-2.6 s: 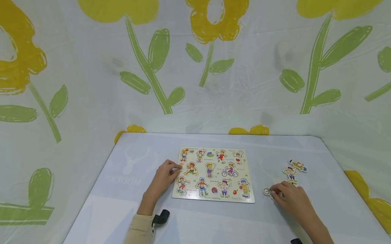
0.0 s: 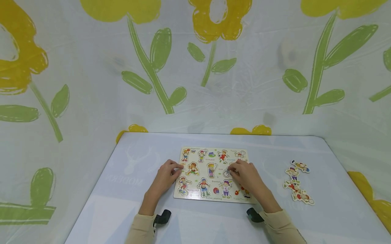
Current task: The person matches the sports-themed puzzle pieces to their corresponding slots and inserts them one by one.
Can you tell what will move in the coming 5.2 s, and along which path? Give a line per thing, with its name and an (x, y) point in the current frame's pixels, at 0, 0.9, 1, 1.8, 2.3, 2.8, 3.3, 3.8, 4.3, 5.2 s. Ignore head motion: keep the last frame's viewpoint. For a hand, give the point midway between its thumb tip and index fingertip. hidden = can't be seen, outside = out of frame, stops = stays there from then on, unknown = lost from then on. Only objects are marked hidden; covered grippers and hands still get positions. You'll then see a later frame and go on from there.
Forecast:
right hand: (228, 173) (229, 173) (229, 173) (247, 171) (262, 169) (272, 169) (283, 170) (288, 172) (293, 174) (293, 176)

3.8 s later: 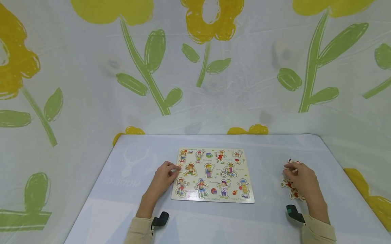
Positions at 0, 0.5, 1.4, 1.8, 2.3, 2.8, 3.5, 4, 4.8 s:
purple-capped bowler puzzle piece: (290, 173) (290, 173) (291, 173) (291, 173) (286, 173) (273, 173) (256, 175) (245, 178) (226, 187)
right hand: (285, 171) (290, 173) (291, 174) (290, 174) (285, 173) (272, 173) (255, 175) (242, 180) (224, 189)

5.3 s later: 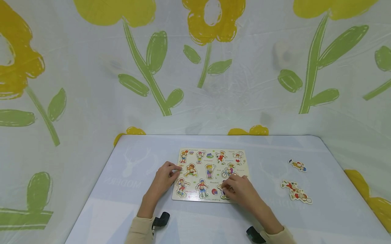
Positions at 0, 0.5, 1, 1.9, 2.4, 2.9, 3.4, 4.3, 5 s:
right hand: (222, 191) (222, 191) (222, 191) (233, 191) (253, 188) (271, 189) (285, 187) (292, 189) (290, 190)

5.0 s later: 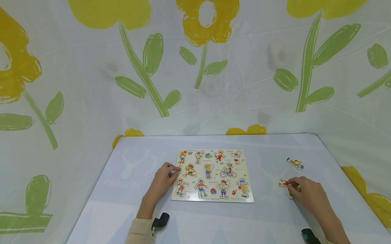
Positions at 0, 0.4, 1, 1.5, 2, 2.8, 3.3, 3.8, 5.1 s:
red soccer player puzzle piece: (287, 184) (284, 182) (272, 176) (262, 171) (249, 165) (231, 160) (222, 159) stops
right hand: (288, 188) (285, 186) (273, 178) (263, 173) (250, 166) (229, 160) (219, 158) (216, 157) (220, 157)

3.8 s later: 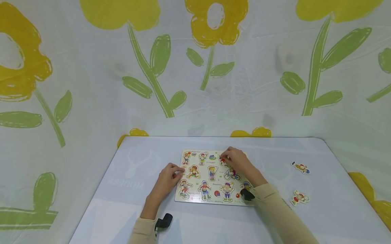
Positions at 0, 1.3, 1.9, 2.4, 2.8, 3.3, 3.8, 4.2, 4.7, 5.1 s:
right hand: (220, 159) (224, 159) (237, 162) (258, 163) (275, 164) (296, 165) (304, 169) stops

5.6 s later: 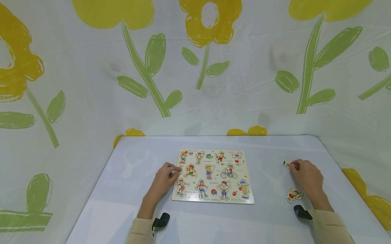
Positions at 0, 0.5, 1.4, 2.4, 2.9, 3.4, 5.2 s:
blue-capped table tennis player puzzle piece: (292, 166) (282, 168) (258, 180) (244, 189) stops
right hand: (293, 168) (282, 169) (256, 180) (241, 191) (242, 192) (246, 191) (293, 197)

